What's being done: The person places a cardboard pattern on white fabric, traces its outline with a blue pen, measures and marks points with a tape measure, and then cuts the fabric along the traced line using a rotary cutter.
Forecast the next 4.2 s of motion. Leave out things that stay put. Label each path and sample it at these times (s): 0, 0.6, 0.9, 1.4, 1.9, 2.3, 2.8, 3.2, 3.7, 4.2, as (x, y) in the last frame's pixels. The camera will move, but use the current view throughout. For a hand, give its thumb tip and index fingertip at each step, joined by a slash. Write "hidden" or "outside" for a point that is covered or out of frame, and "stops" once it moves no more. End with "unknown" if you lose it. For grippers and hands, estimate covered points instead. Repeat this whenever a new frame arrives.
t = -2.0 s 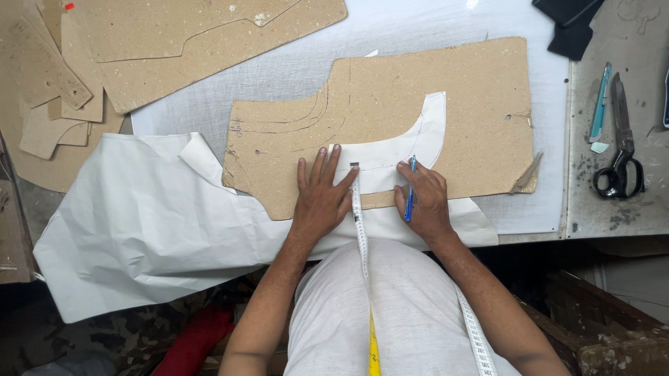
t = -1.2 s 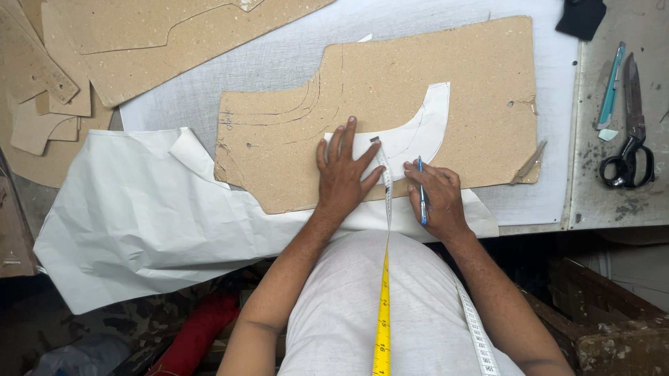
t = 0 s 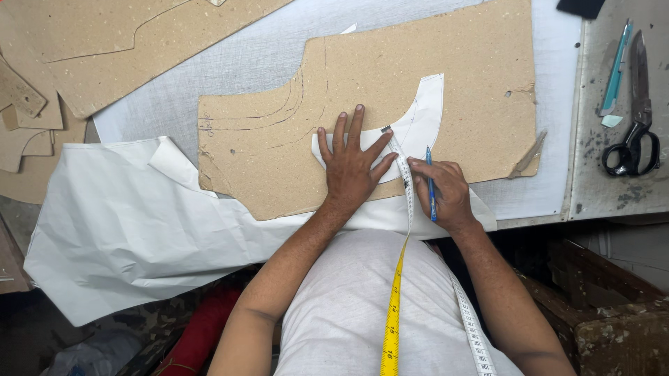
curved white pattern piece: (406, 136) (406, 136) (406, 136) (406, 136) (402, 152) (401, 132) (390, 134) (395, 130) stops
blue pen: (431, 185) (449, 164) (441, 156) (448, 160) (436, 163) (416, 166) (475, 146) (434, 125) (431, 124) (430, 119)
yellow and white tape measure: (407, 238) (407, 241) (410, 242) (403, 255) (406, 241) (407, 249) stops
left hand: (395, 159)/(389, 138) (395, 162)/(388, 141) (393, 163)/(385, 141) (366, 169)/(367, 149) (338, 179)/(346, 162) (358, 167)/(373, 148) (359, 151)/(376, 108) (393, 154)/(382, 104) (395, 161)/(382, 105) (396, 161)/(384, 105)
right hand: (417, 177)/(413, 167) (424, 155)/(421, 147) (415, 150)/(417, 142) (423, 152)/(423, 145) (422, 157)/(415, 145) (389, 174)/(414, 134) (460, 140)/(447, 134) (418, 124)/(415, 118) stops

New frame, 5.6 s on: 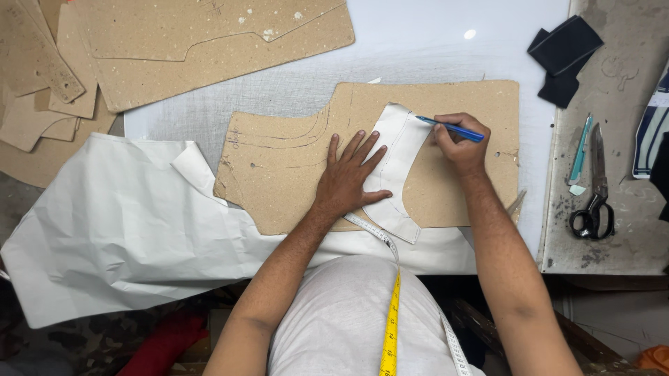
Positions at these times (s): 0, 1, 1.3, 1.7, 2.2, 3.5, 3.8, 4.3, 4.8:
curved white pattern piece: (391, 173) (391, 173) (391, 173) (384, 173) (393, 161) (388, 152) (386, 151) stops
blue pen: (451, 127) (444, 126) (449, 125) (457, 129) (464, 183) (424, 173) (425, 174) (417, 169) (414, 169)
left hand: (389, 201)/(383, 153) (391, 201)/(385, 152) (391, 199)/(385, 151) (389, 192)/(380, 146) (388, 179)/(388, 137) (383, 194)/(376, 147) (383, 195)/(376, 147) (378, 184)/(374, 148) (376, 184)/(375, 154)
right hand: (438, 126)/(437, 121) (433, 126)/(433, 121) (438, 124)/(438, 118) (449, 127)/(446, 113) (451, 180)/(450, 169) (415, 171)/(414, 164) (417, 172)/(413, 165) (409, 171)/(405, 157) (407, 170)/(403, 157)

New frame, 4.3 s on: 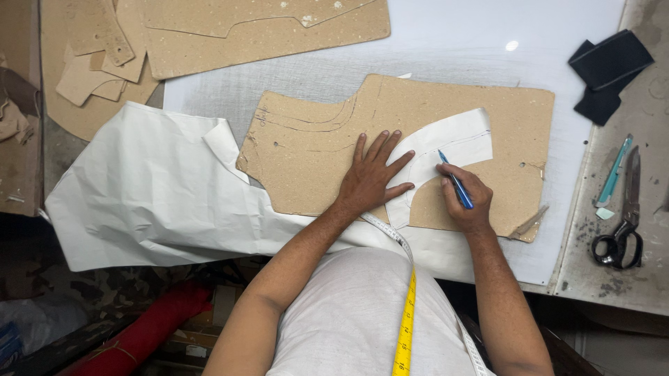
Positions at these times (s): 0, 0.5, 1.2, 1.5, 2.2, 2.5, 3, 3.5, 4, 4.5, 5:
curved white pattern piece: (425, 154) (424, 154) (345, 144) (341, 134) (343, 134) (340, 134) (340, 134) (342, 135) (366, 169) (372, 174) (373, 175)
blue pen: (455, 180) (451, 179) (400, 196) (409, 173) (399, 140) (394, 128) (390, 123) (400, 118) (426, 179) (422, 192) (423, 194)
left hand: (411, 190)/(411, 153) (408, 189)/(411, 159) (351, 180)/(340, 148) (351, 171)/(339, 135) (357, 183)/(341, 139) (357, 190)/(342, 141) (358, 190)/(343, 142) (359, 191)/(342, 143) (378, 222)/(367, 175) (378, 220)/(364, 182) (374, 222)/(367, 191)
right hand: (447, 180)/(445, 166) (444, 179)/(442, 166) (392, 200)/(382, 189) (402, 171)/(392, 157) (384, 137)/(381, 126) (379, 127)/(375, 119) (375, 125)/(373, 119) (384, 117)/(382, 112) (409, 175)/(407, 168) (407, 189)/(407, 181) (410, 190)/(408, 183)

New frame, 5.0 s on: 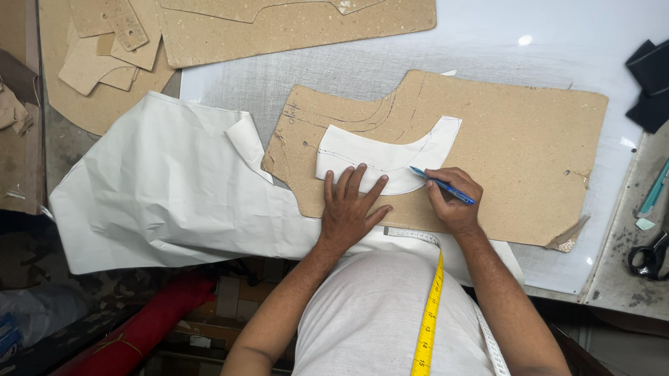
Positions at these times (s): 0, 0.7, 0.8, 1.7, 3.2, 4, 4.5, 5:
blue pen: (443, 185) (413, 182) (415, 182) (415, 183) (415, 181) (433, 187) (430, 191) (409, 180)
right hand: (430, 180)/(428, 173) (402, 179)/(398, 171) (401, 179)/(399, 171) (402, 180)/(400, 172) (406, 182)/(404, 169) (423, 185)/(423, 176) (418, 186)/(419, 176) (397, 178)/(397, 170)

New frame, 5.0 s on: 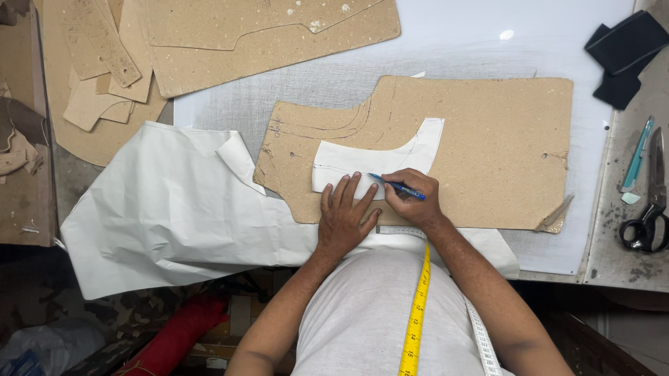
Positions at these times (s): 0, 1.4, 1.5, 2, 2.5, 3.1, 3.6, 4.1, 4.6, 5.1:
blue pen: (397, 186) (404, 189) (405, 190) (426, 171) (427, 170) (425, 171) (423, 179) (404, 197) (404, 198) (413, 193)
right hand: (386, 185)/(384, 177) (392, 187)/(391, 181) (395, 189)/(393, 182) (415, 168)/(416, 162) (416, 166)/(417, 161) (416, 169)/(415, 165) (414, 176)/(412, 171) (393, 194)/(392, 190) (393, 195)/(392, 190) (404, 189)/(403, 184)

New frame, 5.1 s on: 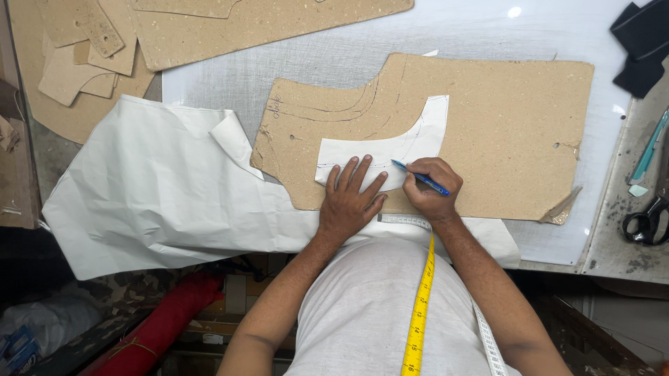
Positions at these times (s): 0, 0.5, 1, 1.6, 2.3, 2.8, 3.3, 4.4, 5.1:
curved white pattern piece: (390, 156) (390, 156) (390, 156) (403, 160) (437, 151) (410, 153) (403, 171) (401, 141) (400, 140)
blue pen: (420, 178) (432, 171) (441, 170) (509, 187) (493, 189) (495, 193) (504, 185) (439, 147) (438, 148)
left hand: (385, 199)/(384, 175) (386, 199)/(386, 175) (386, 200)/(387, 177) (390, 197)/(393, 174) (419, 188)/(425, 159) (392, 174)/(389, 149) (401, 174)/(374, 134) (402, 181)/(389, 137) (405, 187)/(388, 137)
right hand: (411, 173)/(410, 167) (421, 165)/(422, 161) (425, 164)/(426, 159) (502, 179)/(499, 165) (481, 179)/(484, 167) (479, 185)/(481, 172) (499, 174)/(482, 166) (425, 150)/(423, 142) (423, 150)/(422, 144)

